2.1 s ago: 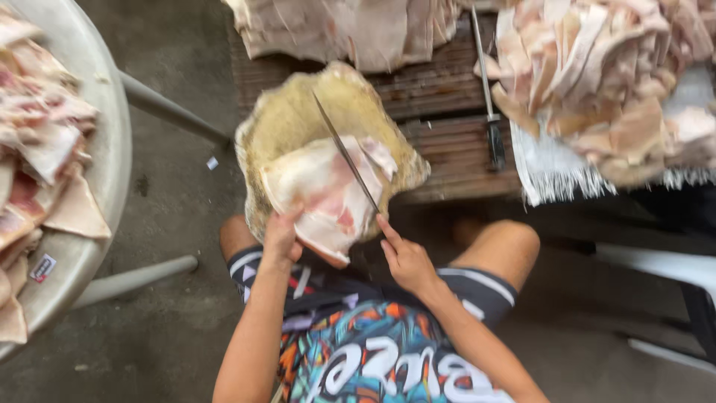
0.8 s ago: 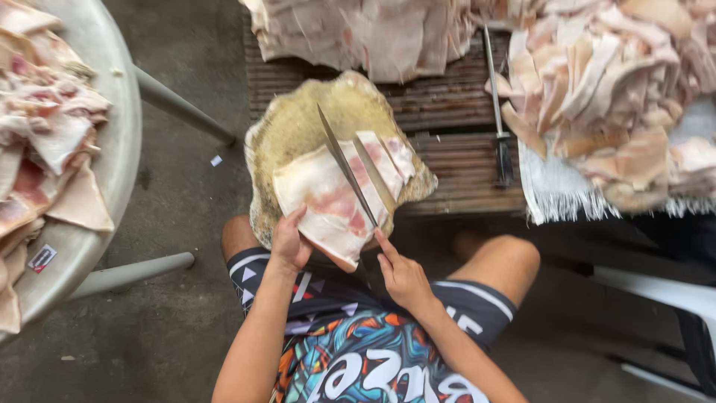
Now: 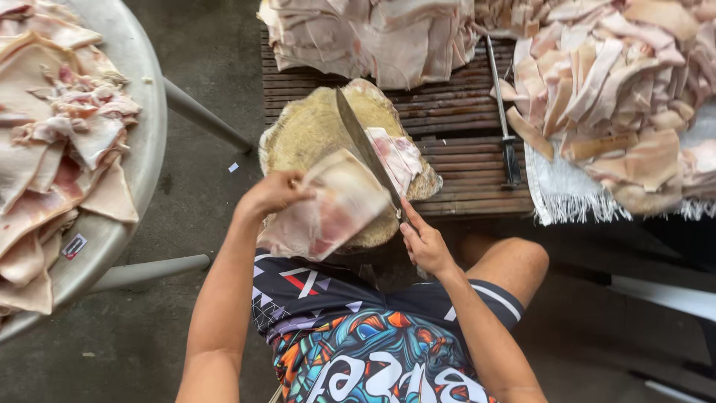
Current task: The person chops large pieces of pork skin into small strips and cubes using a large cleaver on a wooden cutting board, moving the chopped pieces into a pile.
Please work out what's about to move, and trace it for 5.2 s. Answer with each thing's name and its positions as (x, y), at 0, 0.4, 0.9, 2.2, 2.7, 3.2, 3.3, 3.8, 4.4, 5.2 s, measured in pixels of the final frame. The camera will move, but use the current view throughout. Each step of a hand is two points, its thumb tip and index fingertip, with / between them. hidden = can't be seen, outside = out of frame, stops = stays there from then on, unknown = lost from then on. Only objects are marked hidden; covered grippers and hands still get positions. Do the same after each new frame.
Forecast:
long steel cleaver: (371, 157) (349, 167) (406, 133) (342, 153) (352, 144) (339, 137) (401, 141) (336, 173) (350, 166) (323, 170)
left hand: (310, 197)/(305, 189) (290, 216)/(283, 204) (286, 207)/(285, 200) (288, 201)/(287, 189) (304, 195)/(303, 186) (295, 192)/(293, 183) (294, 193)/(292, 182) (305, 201)/(302, 189) (313, 209)/(310, 202) (304, 209)/(304, 205)
right hand: (401, 231)/(401, 202) (389, 245)/(386, 216) (416, 266)/(427, 247) (388, 257)/(383, 236) (391, 240)/(390, 211) (400, 267)/(399, 233) (416, 276)/(417, 255) (382, 252)/(380, 222) (388, 245)/(386, 216) (375, 260)/(369, 234)

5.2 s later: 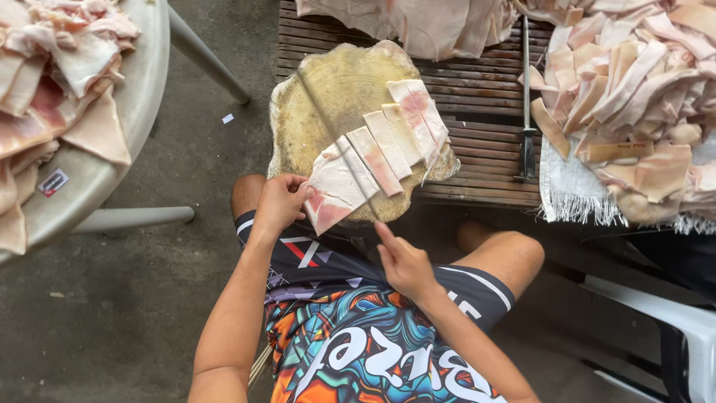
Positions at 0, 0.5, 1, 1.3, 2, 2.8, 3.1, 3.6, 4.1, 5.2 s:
long steel cleaver: (340, 151) (358, 143) (330, 154) (355, 138) (321, 165) (482, 137) (468, 143) (432, 146) (425, 153) (414, 128)
bunch of pork skin strips: (401, 137) (401, 137) (401, 137) (401, 137) (401, 137) (466, 138) (460, 156) (473, 166) (485, 169) hidden
small pork skin scrap: hidden hidden hidden hidden hidden hidden (460, 139) (460, 139) (460, 139) (481, 135)
left hand: (310, 188)/(310, 185) (317, 173)/(316, 168) (317, 172)/(313, 167) (306, 171)/(307, 167) (322, 185)/(310, 164) (403, 170)/(436, 136) (401, 160)/(398, 151) (378, 200)/(406, 162) (385, 201)/(397, 179) (645, 52)/(636, 40)
right hand: (381, 250)/(381, 224) (389, 232)/(391, 200) (377, 244)/(371, 221) (388, 244)/(391, 209) (371, 232)/(372, 199) (458, 228)/(478, 203) (453, 226)/(468, 200) (439, 227)/(444, 199) (438, 216)/(437, 192) (430, 221)/(430, 195)

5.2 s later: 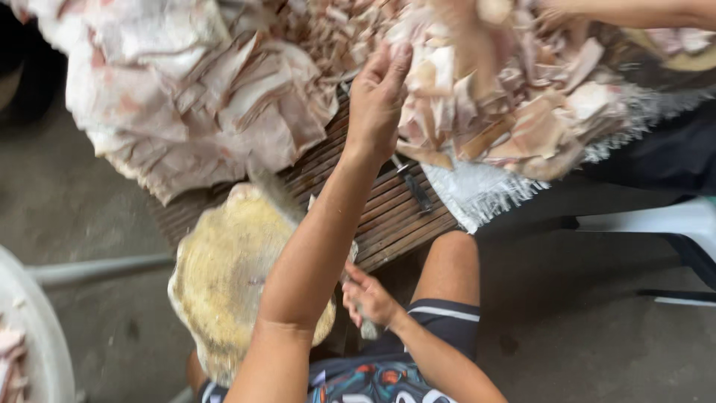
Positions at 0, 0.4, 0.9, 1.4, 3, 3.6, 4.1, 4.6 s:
long steel cleaver: (285, 205) (249, 229) (256, 236) (263, 231) (306, 273) (298, 229) (204, 57) (214, 58)
small pork skin scrap: (343, 179) (349, 174) (372, 151) hidden hidden hidden hidden hidden
left hand: (402, 58)/(398, 38) (342, 196)/(344, 186) (361, 165)/(362, 150) (399, 136)/(384, 117) unknown
right hand: (347, 281)/(340, 250) (330, 295)/(316, 266) (327, 293)/(314, 267) (331, 290)/(321, 297) (344, 304)/(329, 278) (330, 260)/(315, 234) (259, 131)/(260, 114) (275, 103)/(231, 73)

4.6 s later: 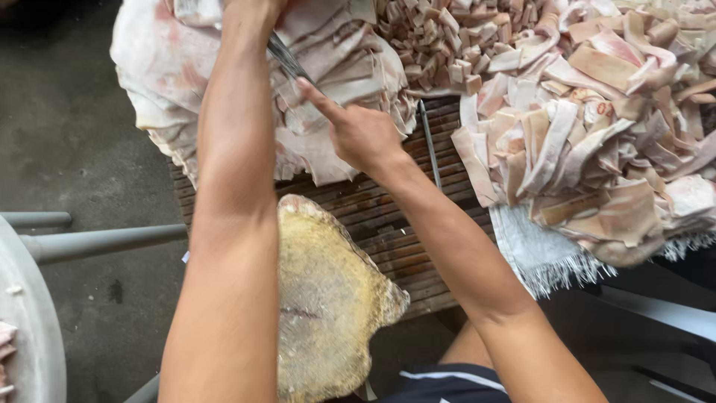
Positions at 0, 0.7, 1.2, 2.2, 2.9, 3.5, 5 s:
long steel cleaver: (284, 56) (310, 182) (352, 247) (363, 278) (293, 320) (310, 363) (300, 311)
pale pork skin slab: (201, 11) (318, 286) (345, 315) (288, 382) (287, 338) (283, 342) (281, 342)
left hand: (321, 24)/(318, 32) (246, 297)/(259, 285) (310, 317)/(310, 321) outside/(270, 393) (246, 355)/(243, 335) (240, 365)/(234, 341) (244, 358)/(234, 332)
right hand: (340, 121)/(302, 79) (397, 318)/(393, 279) (402, 368)/(404, 323) (399, 364)/(400, 321) (361, 400)/(350, 378) outside (367, 394)/(360, 357)

